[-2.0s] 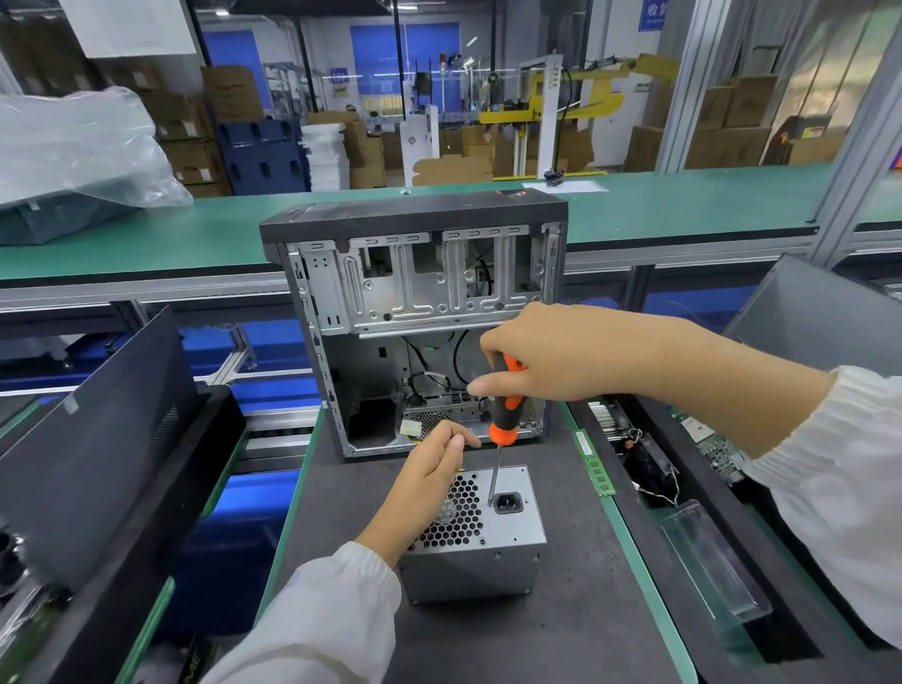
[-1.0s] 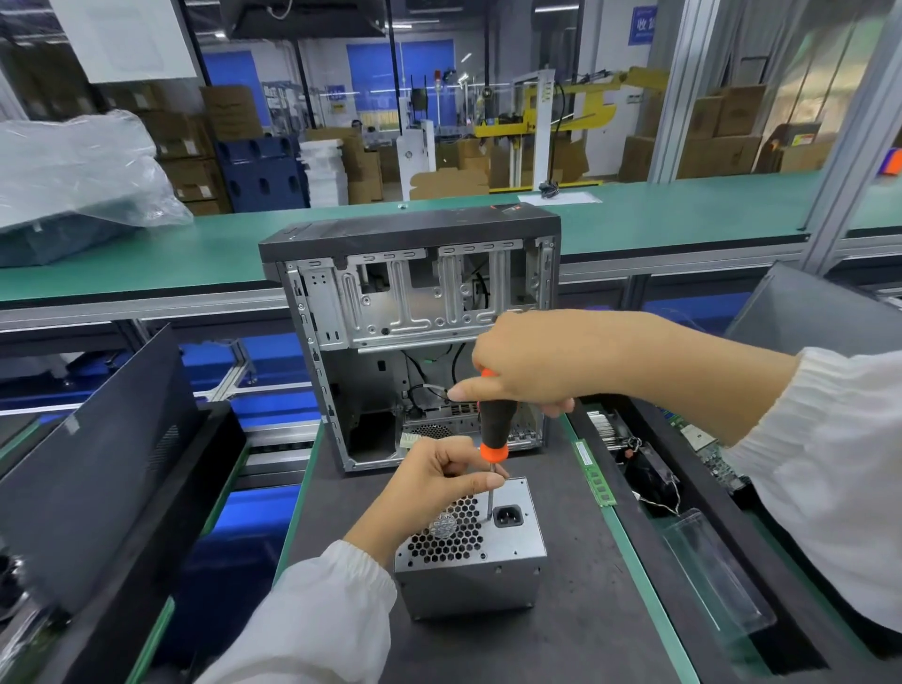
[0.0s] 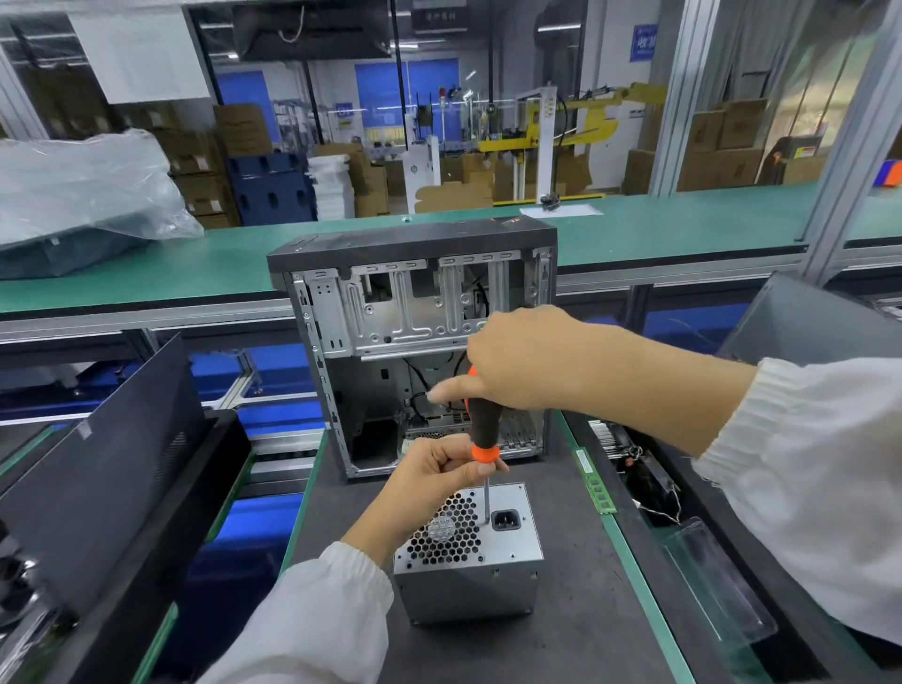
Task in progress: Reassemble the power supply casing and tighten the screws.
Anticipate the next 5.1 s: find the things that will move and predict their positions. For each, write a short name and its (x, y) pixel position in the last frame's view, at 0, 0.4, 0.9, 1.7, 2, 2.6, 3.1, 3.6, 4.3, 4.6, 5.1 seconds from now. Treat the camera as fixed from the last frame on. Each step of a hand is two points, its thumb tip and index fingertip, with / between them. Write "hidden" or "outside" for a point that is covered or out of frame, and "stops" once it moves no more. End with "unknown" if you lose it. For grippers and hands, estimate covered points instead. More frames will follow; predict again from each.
orange and black screwdriver: (485, 444) (484, 440) (482, 436) (485, 443) (490, 444) (490, 446) (489, 442) (492, 444) (492, 439) (490, 424) (467, 396)
left hand: (494, 463)/(504, 465) (494, 459)/(507, 460) (491, 450)/(508, 448) (493, 461)/(497, 458) (497, 462)/(499, 460) (500, 467)/(508, 462) (504, 460)/(509, 459) (507, 463)/(496, 471) (495, 471)/(501, 461) (486, 501)/(487, 488) (411, 466)/(428, 485)
right hand: (431, 396)/(507, 375) (459, 428)/(455, 383) (444, 413)/(462, 376) (480, 404)/(458, 393) (448, 400)/(507, 387) (487, 413)/(471, 397) (468, 426)/(451, 382) (450, 428)/(468, 379) (466, 402)/(496, 389) (471, 377)/(503, 372) (460, 351)/(484, 353)

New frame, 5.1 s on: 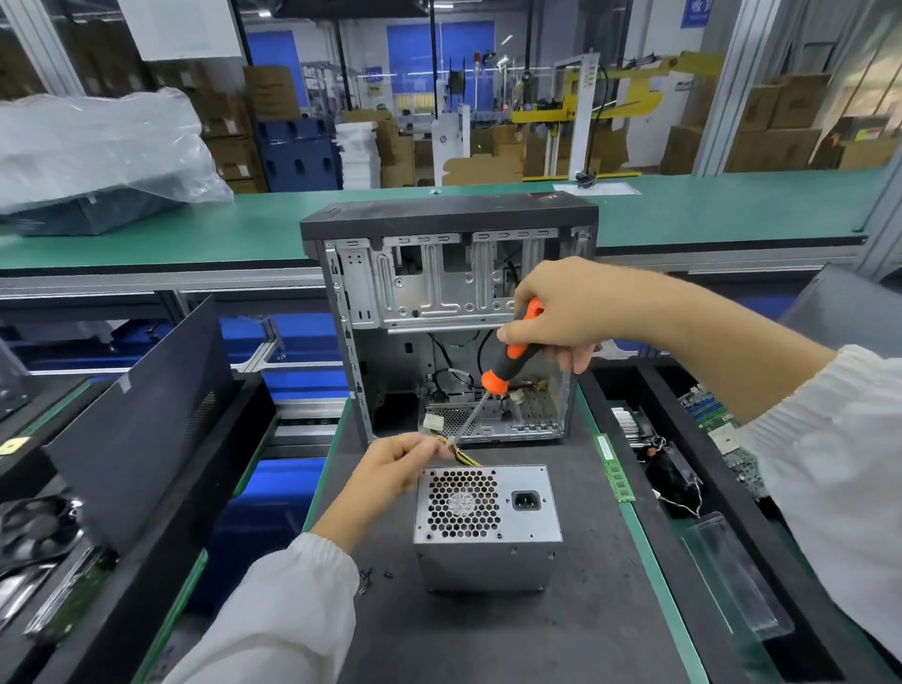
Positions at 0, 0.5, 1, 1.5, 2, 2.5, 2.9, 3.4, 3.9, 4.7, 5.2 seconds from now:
orange and black screwdriver: (499, 377) (508, 435) (549, 463) (567, 485) (581, 546) (555, 505) (558, 503) (552, 461) (520, 431) (573, 382) (466, 386)
power supply unit with circuit board: (488, 530) (488, 530) (488, 530) (487, 523) (487, 569) (494, 572) (499, 579) (478, 538) stops
grey metal power supply cover: hidden hidden hidden hidden (486, 520) (489, 522) (494, 524) (491, 481) (453, 422) (480, 402) (364, 420)
left hand: (435, 441)/(451, 461) (368, 524)/(392, 522) (359, 496)/(401, 512) (442, 476)/(459, 489) (444, 528)/(420, 487) (443, 499)/(440, 477) (451, 509)/(446, 481) (450, 466)/(448, 446) (409, 404)/(392, 381) (417, 462)/(405, 406) (290, 450)/(285, 472)
right hand: (495, 330)/(518, 334) (531, 441)/(524, 460) (555, 486)/(557, 487) (528, 497)/(552, 531) (547, 575)/(539, 523) (533, 517)/(544, 536) (538, 518)/(546, 529) (531, 472)/(556, 494) (503, 467)/(490, 409) (545, 418)/(553, 408) (436, 393)/(446, 416)

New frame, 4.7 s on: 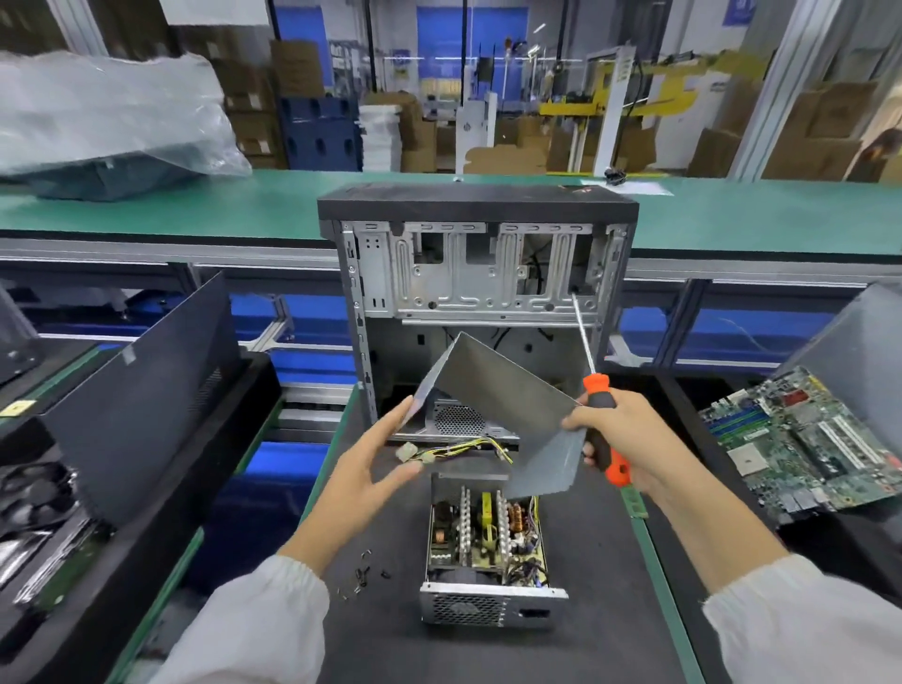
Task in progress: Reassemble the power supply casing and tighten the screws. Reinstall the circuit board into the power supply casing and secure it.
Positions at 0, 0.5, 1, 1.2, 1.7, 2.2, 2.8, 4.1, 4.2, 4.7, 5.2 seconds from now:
orange and black screwdriver: (598, 391) (481, 386) (494, 471) (524, 473) (580, 494) (580, 495) (593, 503) (654, 617) (655, 623) stops
power supply unit with circuit board: (488, 550) (488, 550) (484, 546) (499, 562) (580, 588) (581, 590) (571, 588) (574, 598) stops
grey metal power supply cover: (496, 405) (374, 414) (351, 444) (359, 448) (399, 481) (404, 500) (420, 488) (404, 485) stops
small black cooling fan: (462, 577) (462, 577) (462, 577) (462, 577) (462, 577) (462, 577) (462, 577) (563, 633) (562, 634) (555, 642) (551, 641)
left hand: (425, 463)/(416, 402) (293, 439)/(286, 462) (280, 477)/(267, 503) (284, 471)/(272, 497) (328, 473)/(324, 495) (335, 470)/(334, 492) (410, 441)/(388, 429) (597, 624)/(581, 617) (595, 624)/(580, 618) (593, 634)/(567, 613) (596, 632)/(568, 617)
right hand: (563, 427)/(573, 417) (449, 391)/(458, 416) (498, 494)/(508, 485) (521, 503)/(533, 490) (589, 523)/(595, 510) (579, 519)/(578, 508) (587, 519)/(595, 509) (644, 640)/(646, 627) (645, 641)/(651, 634) (652, 641)/(654, 636) (650, 641)/(664, 637)

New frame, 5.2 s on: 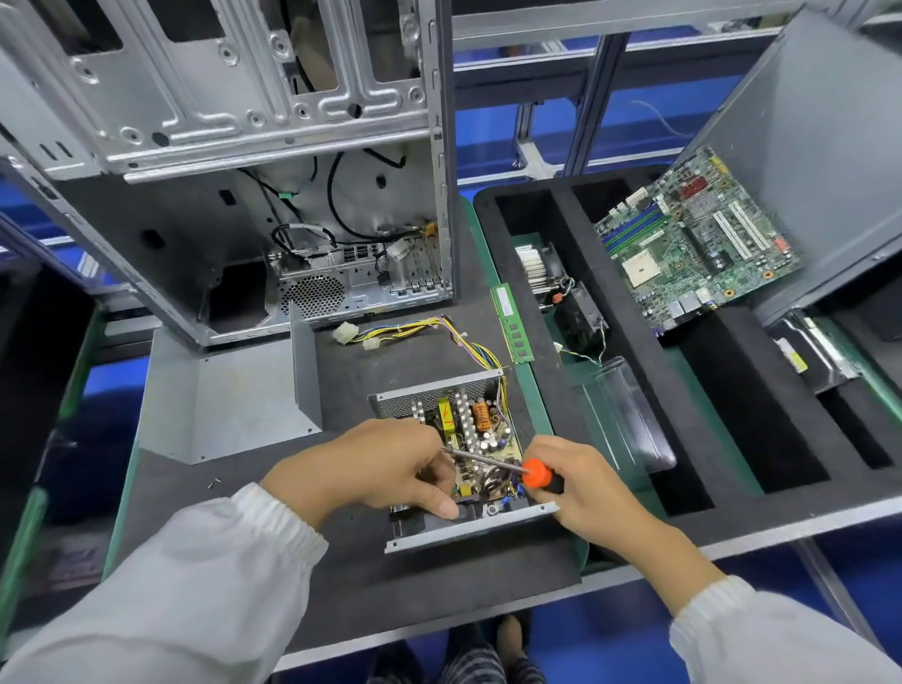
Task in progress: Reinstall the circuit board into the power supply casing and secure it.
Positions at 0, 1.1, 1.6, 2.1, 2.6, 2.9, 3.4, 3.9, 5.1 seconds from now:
orange and black screwdriver: (536, 474) (353, 419) (259, 362) (398, 360) (525, 427) (521, 404) (500, 335) (499, 422) (500, 446)
small black cooling fan: (427, 518) (223, 486) (244, 396) (214, 412) (240, 407) stops
left hand: (462, 510)/(438, 496) (206, 465)/(186, 484) (228, 372)/(216, 364) (291, 366)/(297, 358) (457, 421)/(471, 360) (461, 408)/(462, 401) (477, 409)/(476, 407) (470, 455)/(480, 454) (495, 482)/(478, 471)
right hand: (527, 488)/(536, 487) (324, 444)/(345, 441) (260, 366)/(256, 376) (371, 379)/(384, 385) (516, 450)/(525, 424) (527, 399)/(514, 390) (497, 306)/(498, 291) (479, 419)/(474, 362) (498, 469)/(455, 438)

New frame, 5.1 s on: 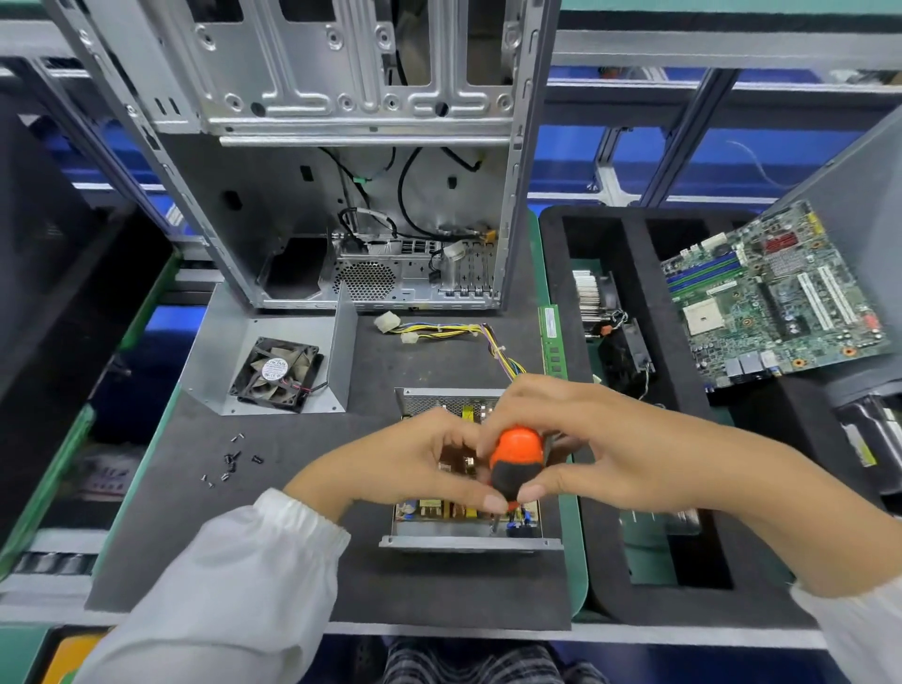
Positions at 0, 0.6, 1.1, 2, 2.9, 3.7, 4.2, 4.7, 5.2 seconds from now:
orange and black screwdriver: (514, 470) (519, 496) (510, 477) (532, 492) (527, 469) (533, 466) (532, 471) (528, 491) (533, 488)
left hand: (502, 503)/(487, 489) (500, 516)/(534, 502) (507, 509)/(534, 487) (540, 529)/(530, 513) (533, 538)/(545, 527) (529, 529)/(548, 510) (531, 532)/(558, 526) (533, 534)/(566, 527) (534, 525)/(555, 509)
right hand: (508, 492)/(471, 451) (487, 509)/(501, 475) (510, 489)/(520, 449) (472, 539)/(521, 453) (473, 506)/(528, 430) (467, 502)/(524, 421) (488, 478)/(516, 428) (525, 507)/(491, 454) (498, 533)/(508, 444)

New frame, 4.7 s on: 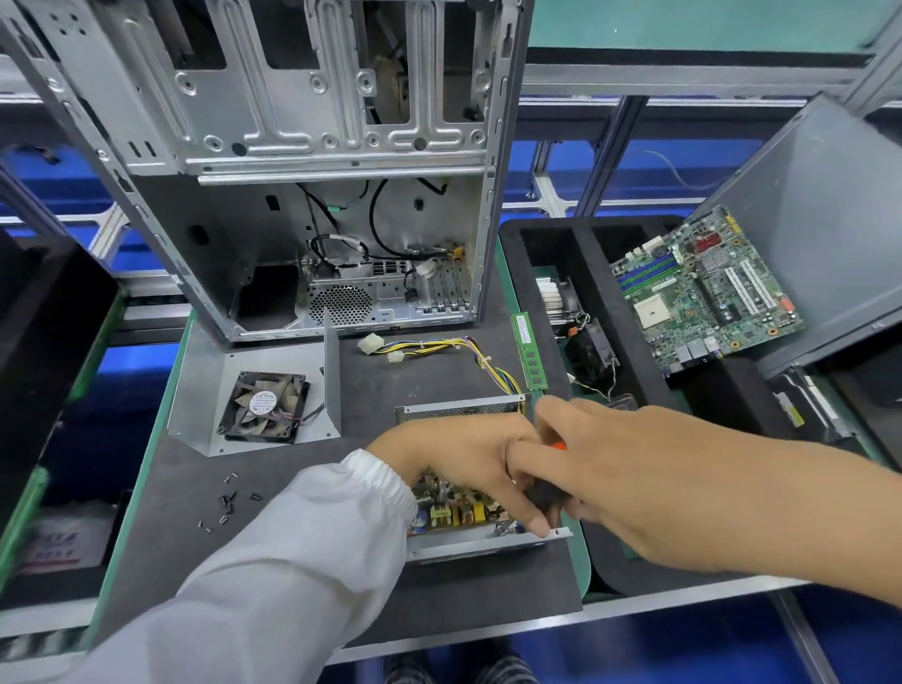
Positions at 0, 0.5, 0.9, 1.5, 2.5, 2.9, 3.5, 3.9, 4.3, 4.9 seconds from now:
orange and black screwdriver: (548, 487) (556, 483) (547, 473) hidden (572, 419) (626, 420) (624, 468) (616, 468) stops
left hand: (551, 525)/(582, 514) (549, 518)/(566, 500) (542, 516)/(571, 494) (546, 516)/(566, 510) (488, 494)/(486, 496) (477, 424)/(497, 442) (532, 417)/(530, 450) stops
right hand: (547, 502)/(512, 458) (531, 527)/(526, 446) (525, 528)/(515, 444) (508, 470)/(528, 420) (578, 373)/(601, 373) (639, 383)/(651, 376) (605, 443)/(648, 427) (596, 447)/(628, 427) stops

